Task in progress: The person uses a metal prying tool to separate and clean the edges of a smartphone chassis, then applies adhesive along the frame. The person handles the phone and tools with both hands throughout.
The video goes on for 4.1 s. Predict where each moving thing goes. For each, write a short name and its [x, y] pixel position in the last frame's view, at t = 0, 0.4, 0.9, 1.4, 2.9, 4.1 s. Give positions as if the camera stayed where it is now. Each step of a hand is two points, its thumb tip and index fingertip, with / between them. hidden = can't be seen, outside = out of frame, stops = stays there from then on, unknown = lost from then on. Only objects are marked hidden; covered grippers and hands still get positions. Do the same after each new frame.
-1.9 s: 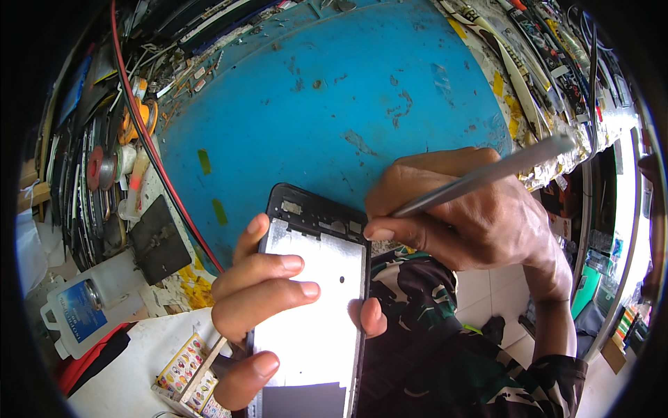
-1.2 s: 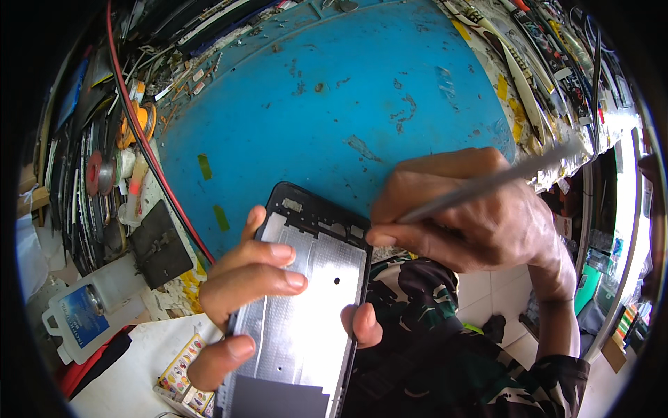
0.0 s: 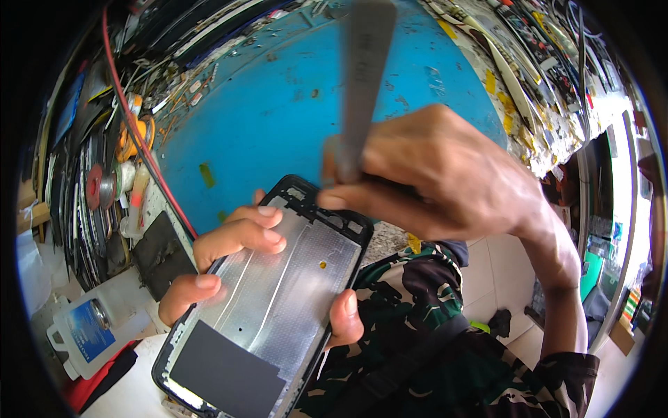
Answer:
smartphone chassis: [269, 301] [267, 302] [265, 301] [261, 302] [303, 319] [319, 324]
metal tweezers: [360, 104] [289, 87] [240, 76] [242, 75] [411, 129] [449, 191]
left hand: [343, 303]/[216, 254] [342, 300]/[212, 247] [346, 291]/[203, 244] [346, 298]/[195, 251] [372, 305]/[274, 322] [392, 300]/[303, 382]
right hand: [340, 211]/[350, 194] [306, 190]/[314, 171] [257, 172]/[267, 154] [253, 176]/[269, 157] [368, 221]/[377, 211] [377, 265]/[379, 252]

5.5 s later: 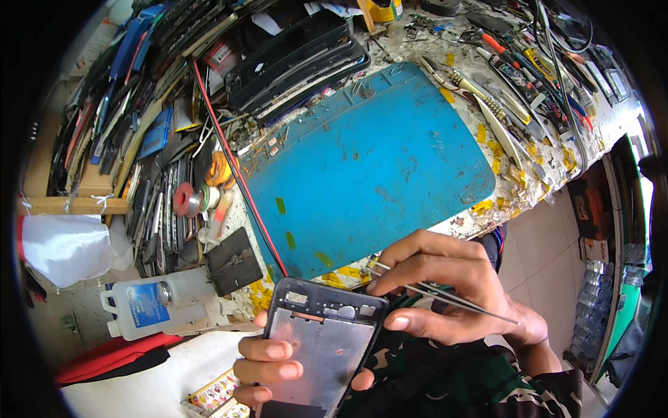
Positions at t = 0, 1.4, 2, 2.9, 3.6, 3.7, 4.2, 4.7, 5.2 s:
smartphone chassis: [316, 355] [325, 337] [338, 352] [346, 310] [302, 292] [301, 297] [306, 271] [293, 279] [264, 272]
metal tweezers: [444, 296] [468, 291] [471, 281] [473, 285] [438, 360] [455, 329] [460, 366] [438, 339] [477, 239]
left hand: [363, 402]/[250, 362] [377, 381]/[280, 338] [401, 378]/[287, 343] [355, 397]/[337, 237] [312, 389]/[260, 216] [310, 390]/[264, 215] [313, 369]/[265, 198] [307, 370]/[244, 209] [248, 362]/[225, 206]
right hand: [389, 326]/[385, 289] [451, 256]/[417, 229] [417, 295]/[420, 270] [425, 300]/[431, 273] [418, 329]/[388, 348] [419, 314]/[399, 315] [431, 356]/[409, 352] [411, 341]/[385, 315] [470, 256]/[465, 232]

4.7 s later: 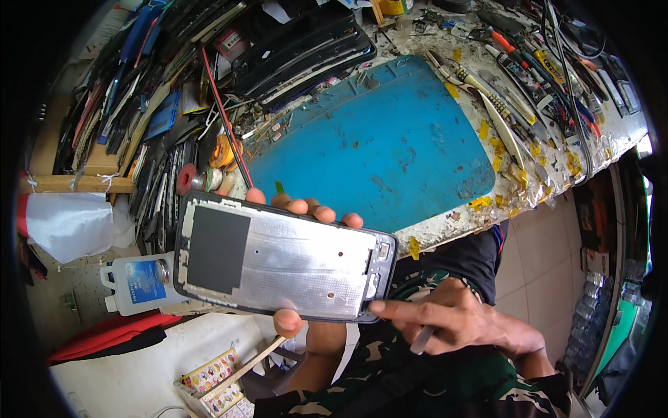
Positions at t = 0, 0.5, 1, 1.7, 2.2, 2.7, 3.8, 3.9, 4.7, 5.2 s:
smartphone chassis: [284, 260] [257, 252] [290, 239] [238, 216] [232, 238] [251, 240] [362, 255] [361, 256] [369, 269] [361, 270]
metal tweezers: [426, 333] [471, 235] [520, 117] [516, 101] stops
white and red toothbrush: [502, 131] [502, 131] [502, 131] [409, 277] [412, 247] [436, 220] [462, 198] [456, 208] [457, 187] [466, 185]
left hand: [291, 352]/[241, 190] [236, 340]/[224, 187] [225, 308]/[319, 168] [183, 264]/[230, 157] [185, 290]/[211, 179] [192, 270]/[233, 180] [282, 249]/[394, 209] [286, 248]/[403, 216] [288, 269]/[413, 241] [283, 275]/[405, 241]
right hand: [400, 333]/[375, 304] [465, 252]/[461, 227] [506, 112]/[509, 93] [413, 288]/[400, 260] [409, 282]/[394, 258] [445, 237]/[430, 212] [469, 211]/[460, 194] [473, 203]/[465, 186] [485, 173]/[466, 162] [484, 182]/[448, 156]

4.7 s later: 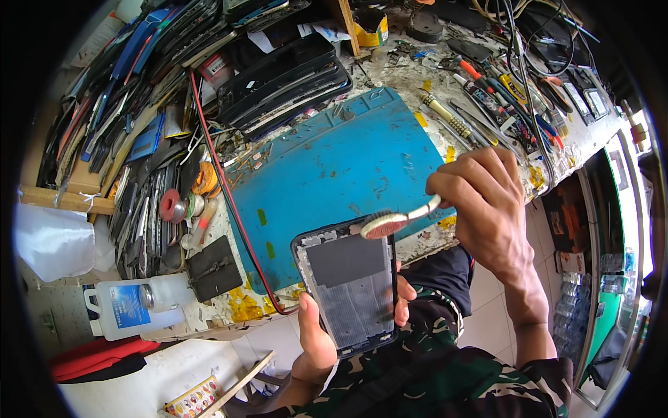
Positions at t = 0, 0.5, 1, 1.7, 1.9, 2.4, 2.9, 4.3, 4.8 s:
smartphone chassis: [350, 287] [343, 288] [326, 288] [317, 270] [324, 267] [318, 272] [282, 277] [237, 264] [236, 260]
white and red toothbrush: [426, 209] [434, 207] [423, 222] [334, 299] [337, 287] [338, 282] [331, 301] [375, 308] [391, 283]
left hand: [276, 290]/[388, 260] [271, 297]/[380, 260] [257, 312]/[362, 252] [276, 320]/[345, 239] [279, 298]/[346, 233] [278, 314]/[339, 230] [221, 343]/[293, 218] [183, 312]/[216, 210] [199, 297]/[232, 201]
right hand: [451, 194]/[434, 186] [450, 203]/[417, 183] [447, 216]/[409, 206] [365, 297]/[332, 279] [376, 289]/[338, 277] [376, 297]/[330, 275] [367, 309]/[322, 289] [405, 307]/[365, 292] [397, 283]/[370, 277]

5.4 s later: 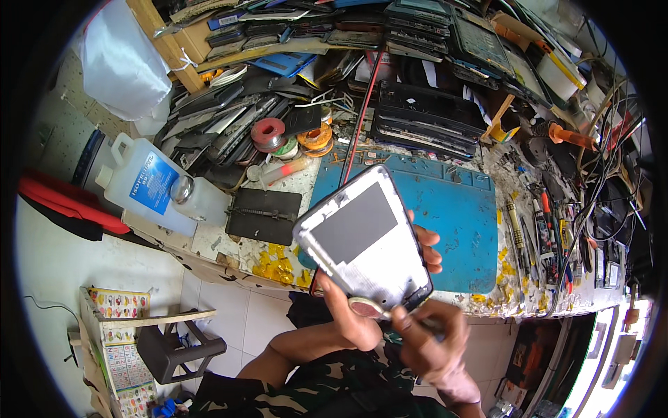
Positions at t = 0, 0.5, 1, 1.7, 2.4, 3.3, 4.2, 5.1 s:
smartphone chassis: [365, 240] [385, 263] [385, 273] [319, 240] [368, 284] [325, 235] [373, 321] [374, 335]
metal tweezers: [529, 242] [529, 242] [529, 242] [529, 242] [529, 242] [529, 242] [529, 242] [442, 318]
white and red toothbrush: [402, 319] [417, 298] [394, 306] [418, 312] [434, 271] [459, 294] [518, 260] [518, 260]
left hand: [295, 271]/[400, 212] [345, 299]/[417, 241] [385, 278]/[419, 255] [240, 263]/[342, 200] [298, 289]/[398, 245] [258, 225]/[345, 185] [336, 283]/[400, 311] [341, 291]/[396, 332]
right hand: [408, 319]/[384, 315] [415, 317]/[401, 288] [401, 316]/[392, 296] [415, 327]/[406, 306] [430, 286]/[431, 252] [457, 309]/[466, 289] [540, 277]/[547, 256] [423, 310]/[443, 306]

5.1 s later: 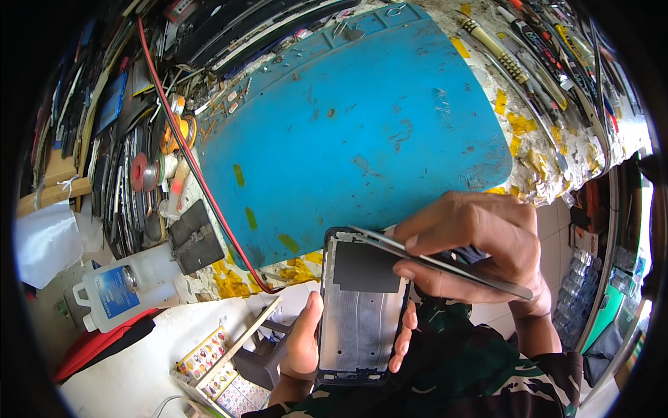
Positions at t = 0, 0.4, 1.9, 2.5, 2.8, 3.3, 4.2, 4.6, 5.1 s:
metal tweezers: [438, 263] [439, 253] [404, 252] [417, 264] [414, 255] [413, 260] [411, 258] [433, 234] [442, 262]
left hand: [292, 279]/[397, 284] [295, 273]/[396, 293] [306, 271]/[406, 300] [309, 270]/[403, 292] [310, 271]/[403, 292] [306, 271]/[404, 291] [306, 273]/[399, 281] [308, 269]/[397, 275] [307, 270]/[391, 274]
right hand: [404, 262]/[426, 251] [402, 245]/[426, 247] [394, 238]/[414, 250] [394, 239]/[419, 249] [385, 246]/[417, 248] [389, 245]/[406, 246] [395, 244]/[405, 247] [412, 222]/[426, 217] [400, 254]/[407, 252]

